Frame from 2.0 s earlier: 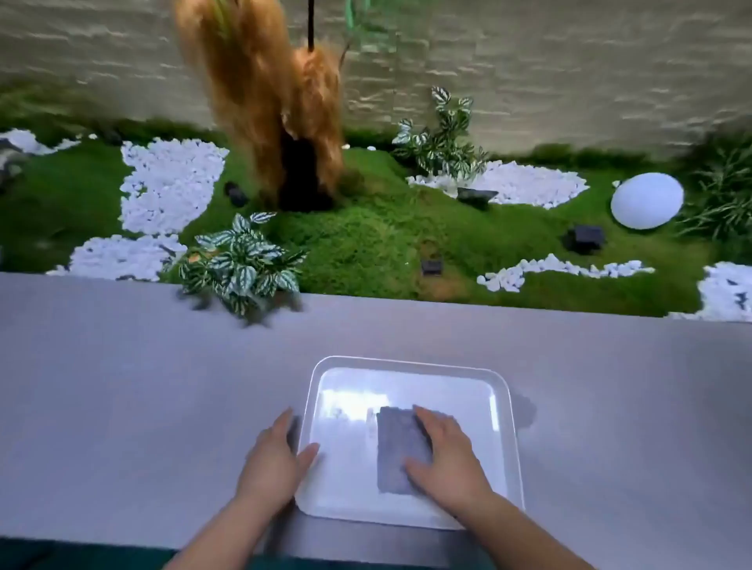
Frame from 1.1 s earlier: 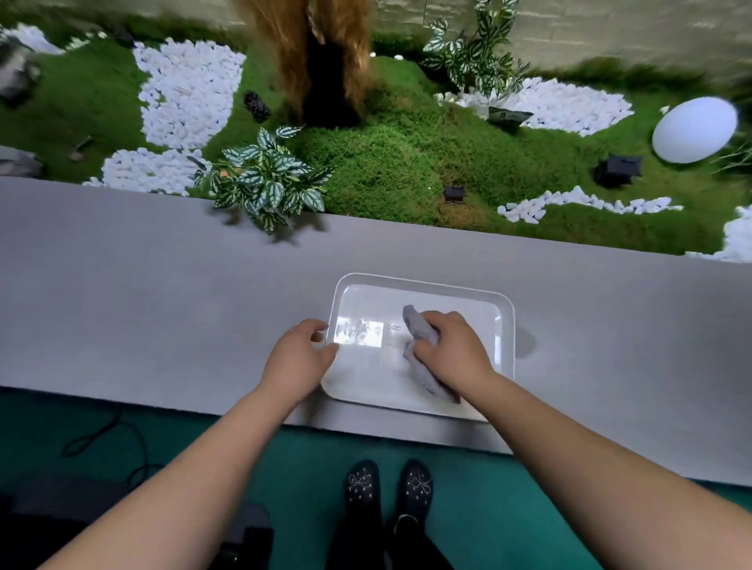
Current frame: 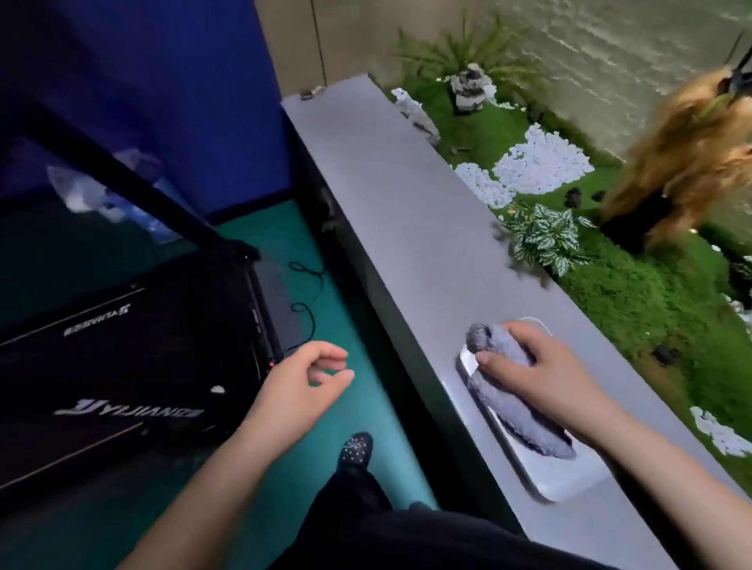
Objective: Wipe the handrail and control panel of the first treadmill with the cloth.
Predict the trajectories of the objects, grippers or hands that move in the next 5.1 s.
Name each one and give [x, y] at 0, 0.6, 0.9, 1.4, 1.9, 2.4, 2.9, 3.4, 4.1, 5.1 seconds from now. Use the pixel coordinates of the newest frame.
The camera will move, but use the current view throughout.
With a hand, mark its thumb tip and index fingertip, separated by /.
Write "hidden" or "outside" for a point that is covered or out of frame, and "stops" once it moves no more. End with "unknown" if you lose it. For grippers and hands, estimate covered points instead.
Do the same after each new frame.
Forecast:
grey fluffy cloth: [515, 394] [162, 494] outside outside outside outside outside outside outside outside
left hand: [350, 374]/[351, 359] outside outside outside outside outside outside outside outside outside
right hand: [477, 354]/[483, 350] [104, 486]/[108, 469] outside outside outside outside outside outside outside outside

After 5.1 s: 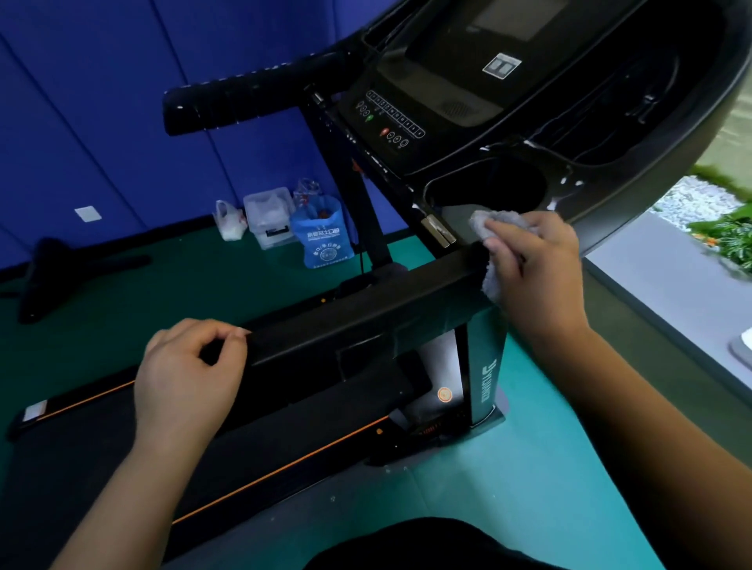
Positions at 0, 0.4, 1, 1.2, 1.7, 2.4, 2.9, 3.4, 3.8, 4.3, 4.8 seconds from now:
grey fluffy cloth: [496, 239] [522, 223] [496, 237] [450, 273] [318, 353] [407, 361] [437, 348] [376, 384] [407, 341] [325, 414] [235, 414]
left hand: [235, 329]/[246, 337] [235, 332]/[249, 336] [234, 330]/[246, 336] [234, 328]/[243, 337] [239, 334]/[247, 343] [236, 336]/[249, 347] [235, 334]/[250, 342] [231, 337]/[250, 337] [229, 335]/[249, 336] [234, 332]/[251, 343] [214, 327]/[251, 341]
right hand: [493, 238]/[489, 221] [515, 220]/[512, 212] [492, 241]/[487, 227] [446, 275]/[444, 257] [317, 352]/[345, 318] [422, 353]/[454, 340] [465, 341]/[485, 330] [412, 353]/[392, 356] [446, 330]/[434, 320] [360, 404]/[343, 396] [236, 411]/[285, 384]

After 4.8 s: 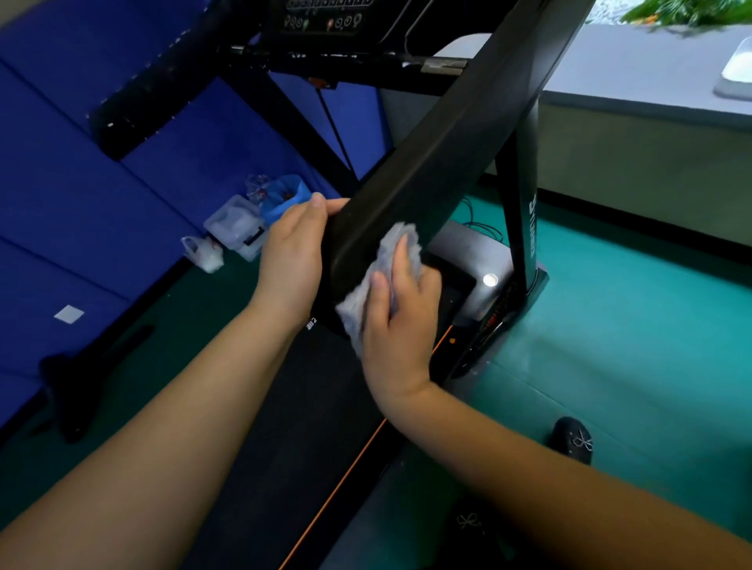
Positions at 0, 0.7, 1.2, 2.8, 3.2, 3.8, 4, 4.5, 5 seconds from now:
grey fluffy cloth: [378, 280] [360, 284] [427, 292] [478, 113] [412, 279] [470, 201] [416, 267] [353, 373] [520, 200]
left hand: [324, 194]/[359, 202] [318, 229]/[339, 208] [316, 231]/[338, 209] [348, 246]/[328, 207] [373, 204]/[360, 168] [375, 205]/[361, 171] [374, 205]/[362, 171] [374, 204]/[358, 172] [427, 148]/[414, 108]
right hand: [380, 271]/[406, 232] [358, 282]/[384, 247] [437, 271]/[437, 253] [474, 101]/[460, 81] [443, 233]/[416, 244] [495, 161]/[467, 177] [443, 218]/[416, 231] [358, 326]/[349, 336] [540, 148]/[524, 123]

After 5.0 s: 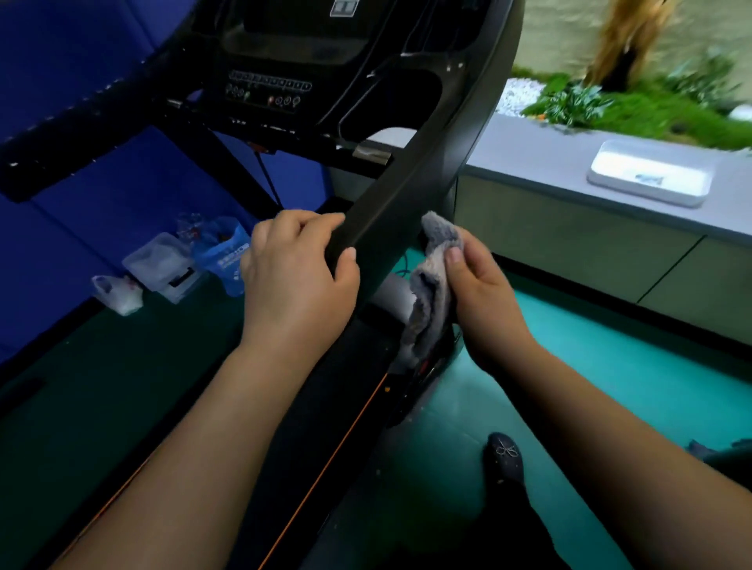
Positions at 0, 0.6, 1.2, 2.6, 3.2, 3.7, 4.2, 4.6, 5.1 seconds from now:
grey fluffy cloth: [431, 288] [464, 77] [464, 35] outside outside outside outside [413, 46] [442, 34]
left hand: [349, 245]/[339, 209] [444, 135]/[407, 136] [446, 128]/[412, 132] [494, 60]/[440, 60] [493, 60]/[437, 72] stops
right hand: [444, 248]/[432, 224] [463, 78]/[454, 81] [459, 35]/[452, 33] outside outside outside outside [405, 46]/[391, 51] [439, 37]/[422, 43]

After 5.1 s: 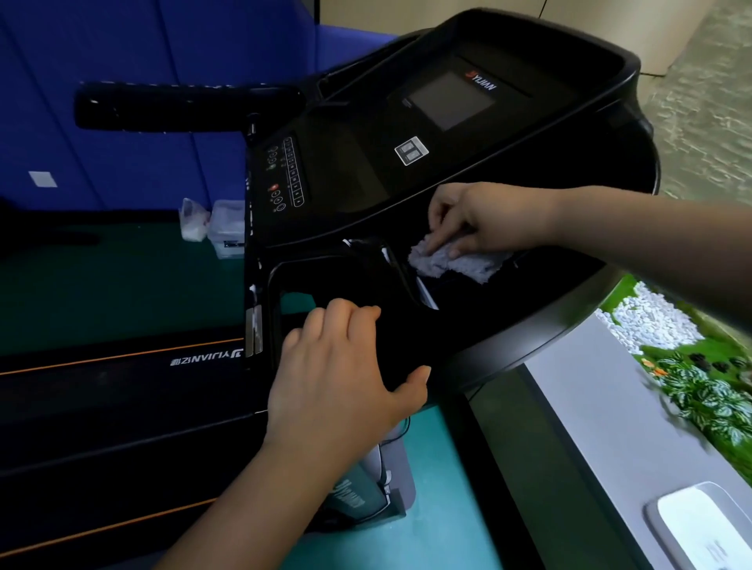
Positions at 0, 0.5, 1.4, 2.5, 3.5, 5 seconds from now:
grey fluffy cloth: [456, 260] [456, 290] [450, 286] [545, 214] [561, 185] [427, 267]
left hand: [424, 365]/[370, 315] [423, 368]/[371, 316] [426, 375]/[378, 310] [428, 372]/[379, 304] [426, 374]/[377, 311] [429, 373]/[381, 305]
right hand: [449, 261]/[423, 253] [448, 291]/[428, 292] [437, 290]/[424, 290] [553, 223]/[524, 225] [570, 172]/[560, 193] [434, 259]/[418, 265]

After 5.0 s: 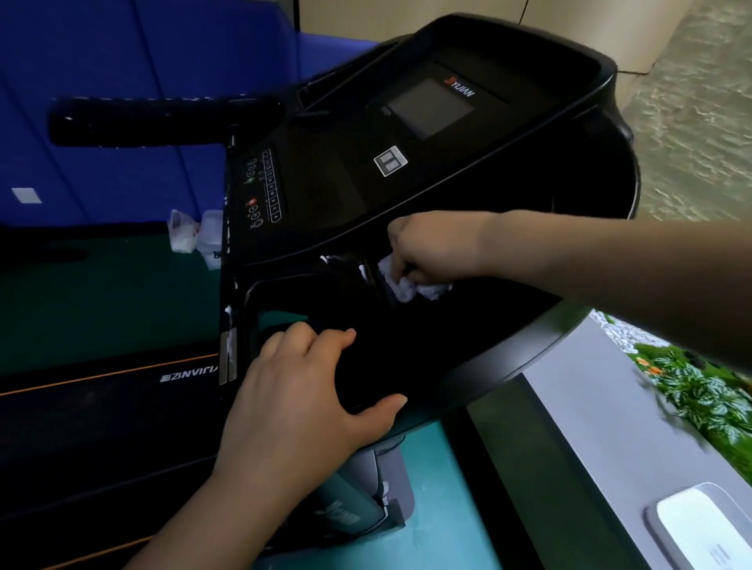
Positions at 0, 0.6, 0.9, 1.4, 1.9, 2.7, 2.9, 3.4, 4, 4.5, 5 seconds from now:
grey fluffy cloth: [408, 282] [351, 234] [388, 303] [408, 302] [318, 254] [338, 256] [295, 276] [283, 368] [32, 463] outside outside
left hand: [406, 402]/[357, 327] [406, 398]/[354, 334] [405, 398]/[353, 335] [380, 431]/[340, 326] [288, 449]/[261, 404] [288, 444]/[256, 406] [286, 451]/[260, 395] outside outside outside outside
right hand: [414, 274]/[399, 280] [364, 246]/[343, 237] [397, 299]/[364, 306] [404, 295]/[372, 304] [329, 256]/[312, 250] [352, 249]/[341, 242] [303, 278]/[290, 271] [293, 368]/[288, 358] [17, 490]/[47, 459] outside outside

